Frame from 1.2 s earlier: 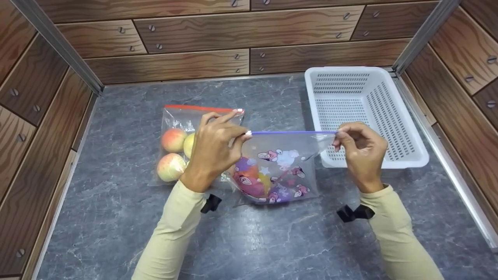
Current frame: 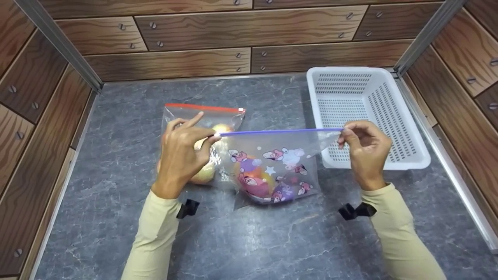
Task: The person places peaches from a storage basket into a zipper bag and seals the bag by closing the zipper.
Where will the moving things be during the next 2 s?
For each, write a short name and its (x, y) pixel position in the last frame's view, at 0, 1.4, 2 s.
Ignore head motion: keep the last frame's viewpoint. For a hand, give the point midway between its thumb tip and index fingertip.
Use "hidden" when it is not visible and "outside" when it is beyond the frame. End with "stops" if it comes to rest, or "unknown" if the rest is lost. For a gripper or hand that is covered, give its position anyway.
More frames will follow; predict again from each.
cartoon-printed purple zipper bag of peaches: (272, 167) (265, 136) (265, 136)
left hand: (227, 139) (237, 117) (265, 153)
right hand: (347, 132) (320, 110) (281, 151)

